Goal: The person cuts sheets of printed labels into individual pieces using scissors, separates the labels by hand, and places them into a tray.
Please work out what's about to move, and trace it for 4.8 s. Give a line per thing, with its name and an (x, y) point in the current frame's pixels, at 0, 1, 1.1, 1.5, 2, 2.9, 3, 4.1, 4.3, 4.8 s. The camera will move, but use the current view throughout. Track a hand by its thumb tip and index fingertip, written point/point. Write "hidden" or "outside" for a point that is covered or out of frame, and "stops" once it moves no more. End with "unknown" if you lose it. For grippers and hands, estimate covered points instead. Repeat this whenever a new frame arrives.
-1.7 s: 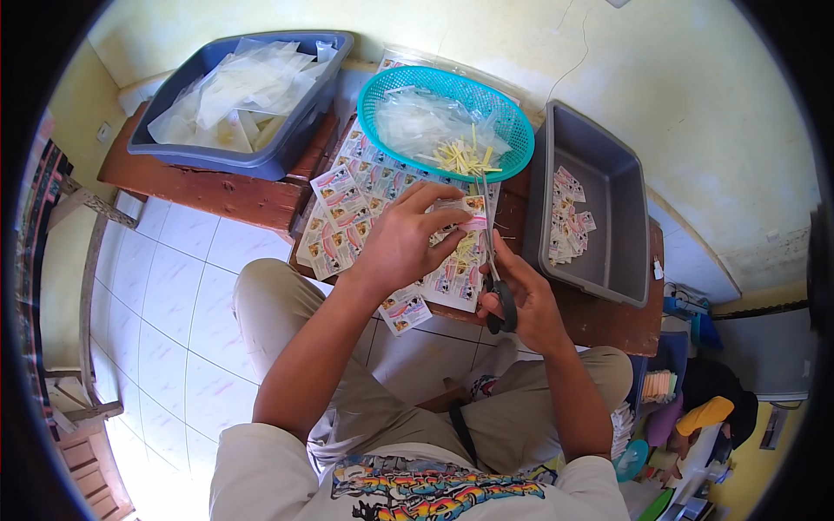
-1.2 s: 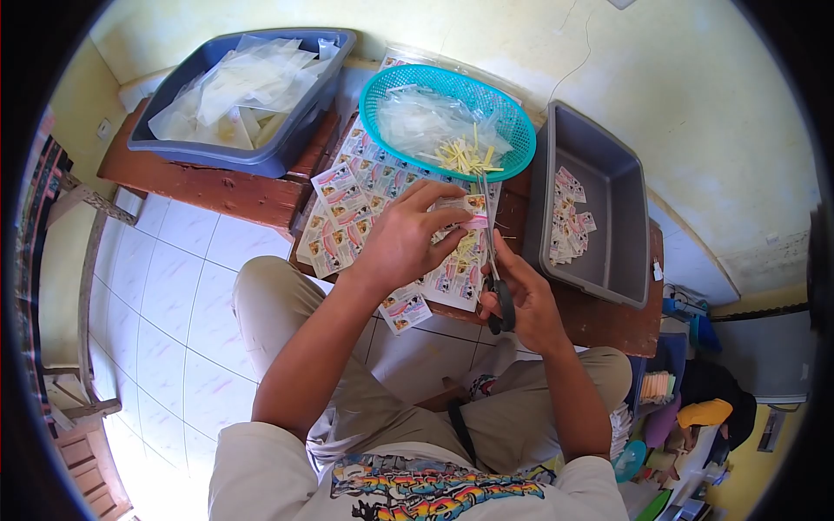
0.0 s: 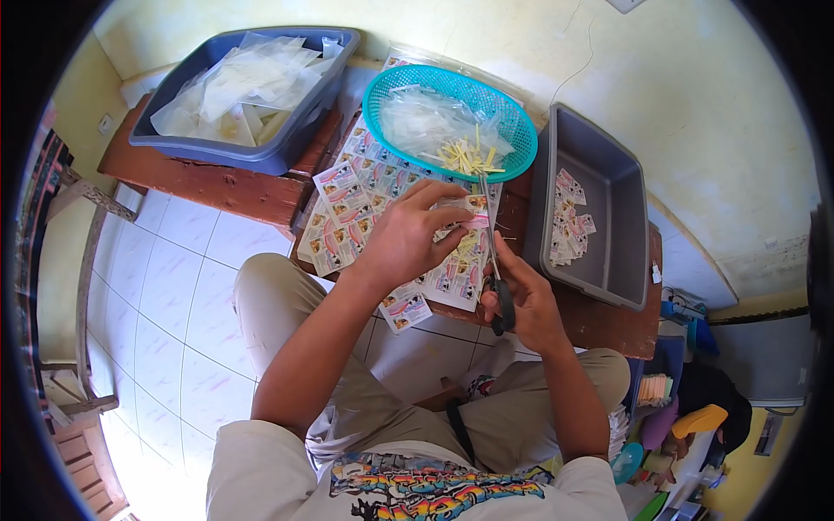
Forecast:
black-handled scissors: (496, 271) (487, 276) (482, 276) (471, 272) (472, 271) (473, 286) (473, 286) (473, 286) (473, 286) (472, 279)
right hand: (478, 300)/(494, 235) (469, 299)/(484, 243) (465, 302)/(479, 246) (467, 303)/(468, 260) (472, 300)/(466, 257) (485, 238)/(485, 227) (483, 238)/(482, 230) (477, 231)/(482, 217) (475, 238)/(479, 224) (474, 295)/(481, 264)

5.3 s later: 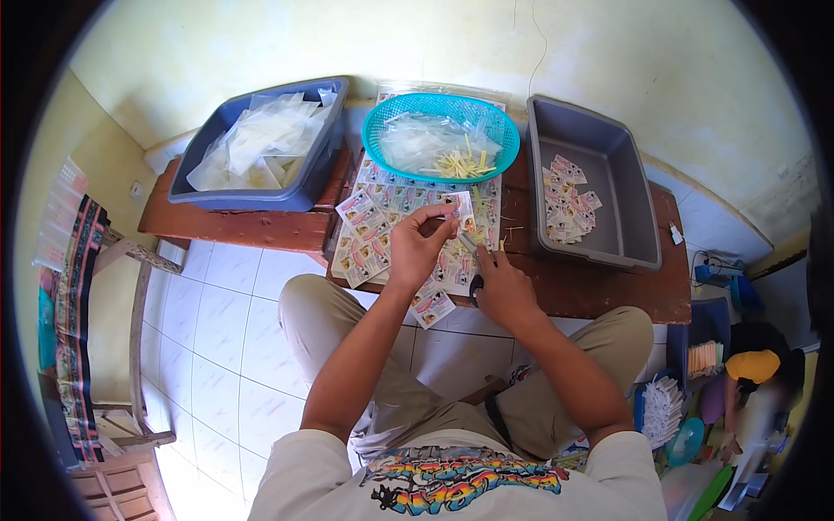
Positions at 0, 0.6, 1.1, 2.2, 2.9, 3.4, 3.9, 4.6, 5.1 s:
black-handled scissors: (478, 260) (491, 251) (486, 242) stops
small stack of printed labels: (459, 212) (454, 196) (453, 188) (459, 193) stops
left hand: (454, 222)/(452, 208) (452, 210)/(446, 194) (455, 204)/(447, 188) (459, 210)/(451, 192) stops
right hand: (487, 286)/(485, 250) (487, 286)/(495, 231) (480, 274)/(484, 219) stops

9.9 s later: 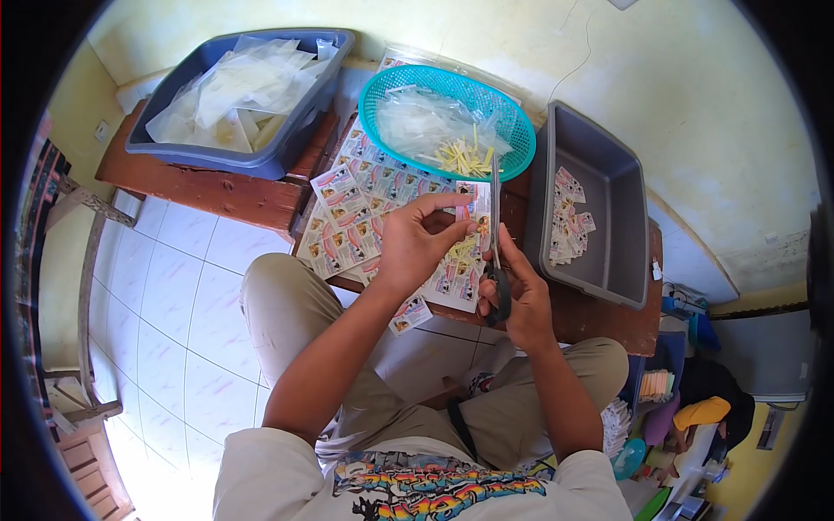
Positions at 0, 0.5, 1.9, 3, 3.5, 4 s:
black-handled scissors: (496, 264) (474, 265) (462, 280) stops
small stack of printed labels: (474, 207) (467, 203) (559, 263) (592, 210) (587, 219) (587, 219)
left hand: (471, 226)/(467, 201) (460, 220)/(458, 197) (548, 259)/(561, 254) (581, 222)/(594, 197) (575, 226)/(590, 204) (571, 231)/(585, 205)
right hand: (478, 284)/(498, 229) (468, 296)/(474, 245) (574, 267)/(571, 240) (601, 220)/(602, 201) (595, 227)/(599, 209) (595, 233)/(598, 217)

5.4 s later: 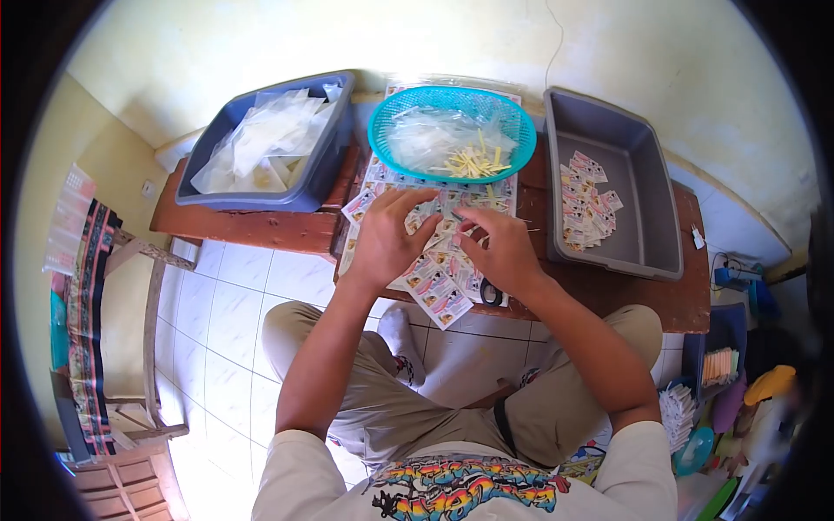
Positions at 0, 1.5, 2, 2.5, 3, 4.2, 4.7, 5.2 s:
strip of printed labels: (420, 221) (412, 250) (429, 243) (422, 232) (431, 231) (420, 215) hidden hidden
left hand: (437, 220)/(433, 193) (419, 272)/(414, 231) (422, 268)/(419, 225) (416, 261)/(412, 226) (424, 261)/(420, 228) (420, 245)/(414, 210) unknown
right hand: (461, 239)/(459, 210) (456, 242)/(455, 217) (469, 232)/(468, 201) (486, 265)/(486, 232) (493, 292)/(493, 246) (483, 312)/(489, 252) (474, 305)/(476, 246) (472, 303)/(476, 244)

